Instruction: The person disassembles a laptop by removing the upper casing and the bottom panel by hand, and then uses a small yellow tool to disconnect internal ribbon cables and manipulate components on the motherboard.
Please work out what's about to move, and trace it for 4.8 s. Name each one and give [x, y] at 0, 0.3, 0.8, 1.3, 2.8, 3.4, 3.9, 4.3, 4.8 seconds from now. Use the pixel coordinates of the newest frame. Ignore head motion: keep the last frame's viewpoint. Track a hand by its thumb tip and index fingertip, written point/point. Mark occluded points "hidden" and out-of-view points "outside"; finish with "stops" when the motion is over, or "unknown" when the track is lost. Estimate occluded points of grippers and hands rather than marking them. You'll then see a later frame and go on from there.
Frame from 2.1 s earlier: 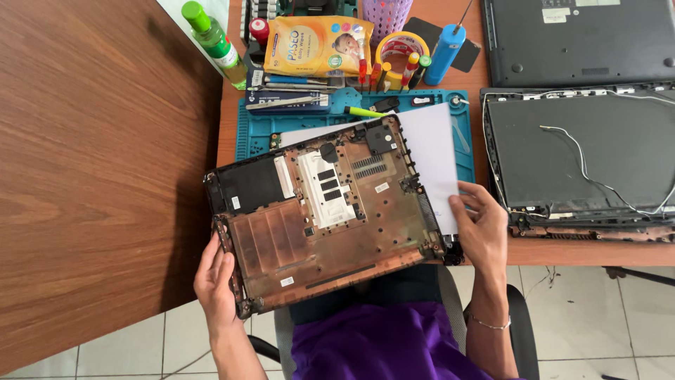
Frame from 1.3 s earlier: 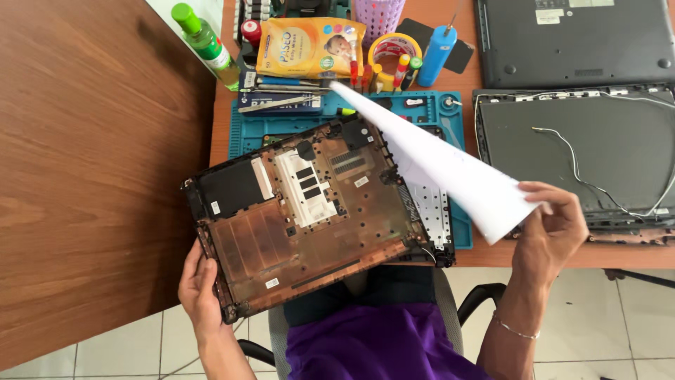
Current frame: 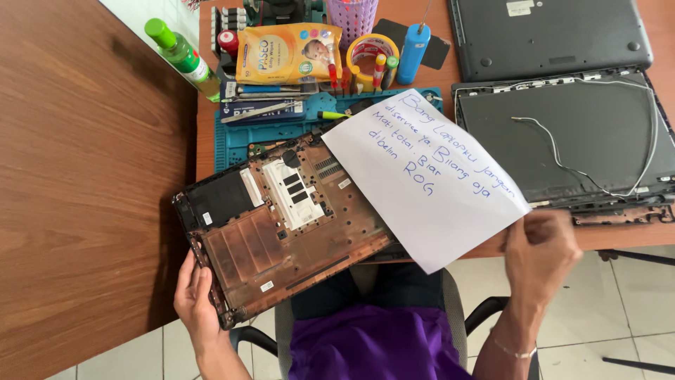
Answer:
copper-lined laptop bottom panel: [293, 224] [296, 224] [291, 221] [292, 213] [321, 221] [334, 219] [343, 228] stops
white paper with handwritten note: [424, 174] [436, 186] [447, 189] [456, 193] [363, 121] [362, 149] [339, 176] [279, 138] outside
left hand: [206, 268]/[196, 245] [208, 268]/[197, 246] [204, 267]/[192, 246] [206, 251]/[198, 228] [189, 222]/[185, 208] [216, 207]/[212, 203] [158, 141]/[194, 137] [71, 79]/[92, 84] outside
right hand: [516, 208]/[525, 216] [532, 220]/[503, 215] [510, 205]/[515, 187] [540, 183]/[528, 156] outside [432, 43]/[413, 42] [414, 44]/[406, 45] [388, 28]/[387, 36] outside

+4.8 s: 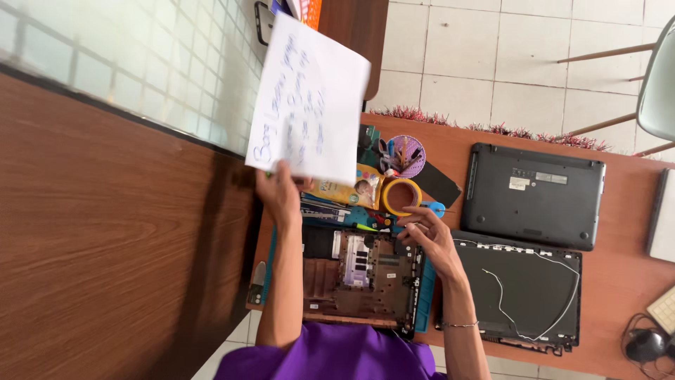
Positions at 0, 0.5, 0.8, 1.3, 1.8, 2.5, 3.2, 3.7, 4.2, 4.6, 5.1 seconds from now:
copper-lined laptop bottom panel: [354, 275] [354, 275] [354, 275] [356, 258] [356, 257] [362, 255] [371, 266] [386, 265] [419, 278] [468, 279] [505, 268]
white paper with handwritten note: [309, 103] [310, 89] [318, 80] [312, 106] stops
left hand: [284, 160]/[280, 151] [288, 136]/[277, 129] [310, 169]/[296, 155] [294, 269]/[289, 261] [300, 265]/[292, 260] [299, 267]/[297, 253] [308, 270]/[306, 254] [320, 264]/[321, 249] [353, 278]/[349, 267] [403, 270]/[400, 260] [438, 252]/[432, 242]
right hand: [410, 224]/[405, 210] [407, 220]/[402, 207] [401, 226]/[397, 214] [421, 267]/[428, 258] [415, 277]/[423, 265] [422, 286]/[431, 266] [443, 301]/[450, 281] [458, 298]/[468, 278] [500, 307]/[505, 291] [550, 307]/[556, 293] [585, 310]/[597, 291]

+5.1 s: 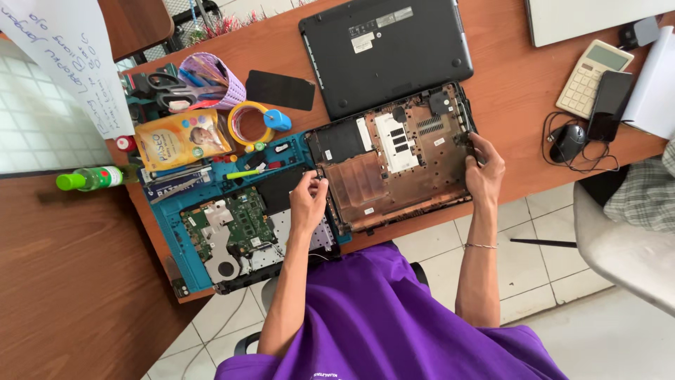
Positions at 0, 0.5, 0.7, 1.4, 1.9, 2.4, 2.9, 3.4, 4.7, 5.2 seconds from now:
left hand: [326, 180]/[320, 174] [327, 184]/[318, 171] [307, 197]/[306, 186] [218, 250]/[204, 241] [212, 249]/[206, 240] [212, 250]/[205, 239] [212, 250]/[207, 241] [210, 251]/[205, 240] [208, 241]/[199, 232] [211, 246]/[198, 234]
right hand: [471, 157]/[473, 133] [461, 155]/[463, 134] [416, 170]/[414, 155] [318, 223]/[325, 195] [327, 217]/[331, 198] [327, 215]/[326, 201] [327, 215]/[325, 206] [326, 215]/[325, 205] [322, 207]/[322, 193] [320, 213]/[317, 202]

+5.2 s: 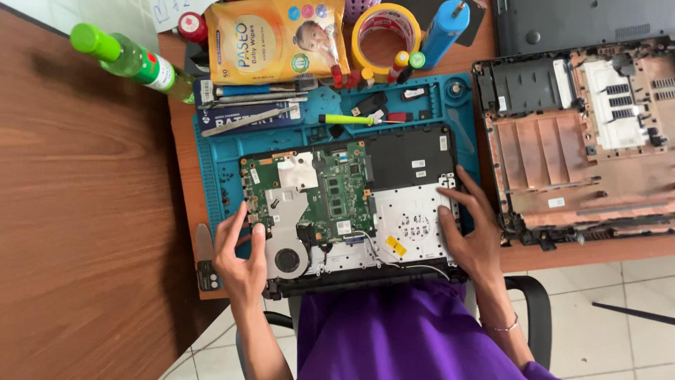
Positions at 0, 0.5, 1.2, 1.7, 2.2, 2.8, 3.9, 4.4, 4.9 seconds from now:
left hand: [258, 225]/[244, 203] [268, 233]/[243, 205] [260, 231]/[245, 208] [266, 240]/[245, 218] [326, 250]/[319, 232] [331, 245]/[329, 232] [389, 265]/[389, 262] stops
right hand: [441, 210]/[440, 191] [442, 220]/[445, 198] [436, 230]/[440, 203] [442, 238]/[445, 211] [427, 270]/[434, 267] [433, 270]/[435, 266] [417, 267]/[418, 262] [412, 262]/[412, 257] [412, 264]/[412, 258]

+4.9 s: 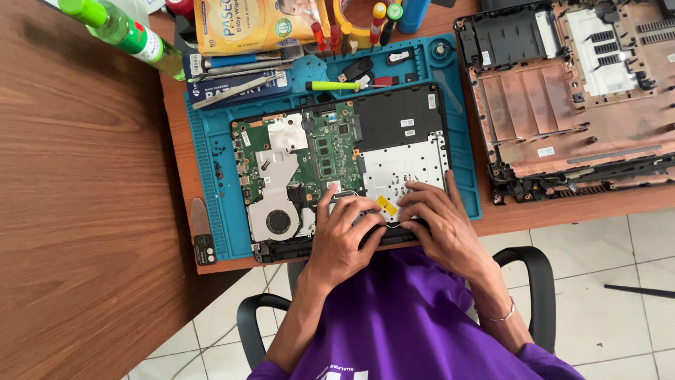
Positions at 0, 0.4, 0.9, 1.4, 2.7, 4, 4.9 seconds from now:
thin white laptop antenna cable: [391, 226] [390, 225] [391, 224] [389, 224] [369, 221] [374, 212] [348, 196]
left hand: [384, 228]/[380, 222] [383, 229]/[379, 223] [384, 229]/[381, 220] [382, 229]/[378, 223] [355, 214]/[361, 204] [336, 205]/[336, 189] [336, 205]/[335, 190]
right hand: [405, 225]/[404, 219] [404, 223]/[402, 215] [408, 220]/[406, 214] [399, 232]/[402, 223] [378, 232]/[378, 224] [386, 216]/[388, 214] [355, 193]/[356, 190]

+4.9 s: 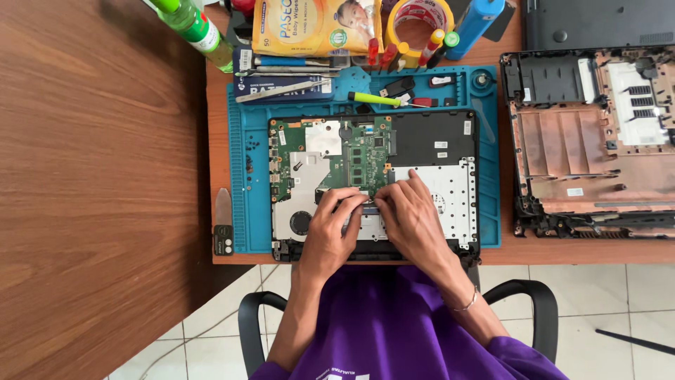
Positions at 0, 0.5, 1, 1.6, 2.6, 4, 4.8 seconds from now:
thin white laptop antenna cable: [374, 203] [402, 234] [413, 238] [408, 239] [396, 257] stops
left hand: [361, 209]/[363, 195] [361, 209]/[364, 195] [414, 229]/[408, 211] [397, 230]/[391, 230] [359, 253]/[355, 249] [281, 214]/[261, 195] [283, 216]/[267, 199]
right hand: [381, 201]/[382, 197] [395, 204]/[398, 193] [430, 201]/[429, 188] [457, 216]/[453, 203] [474, 229]/[471, 207] [457, 222]/[473, 197] [460, 223]/[477, 206]

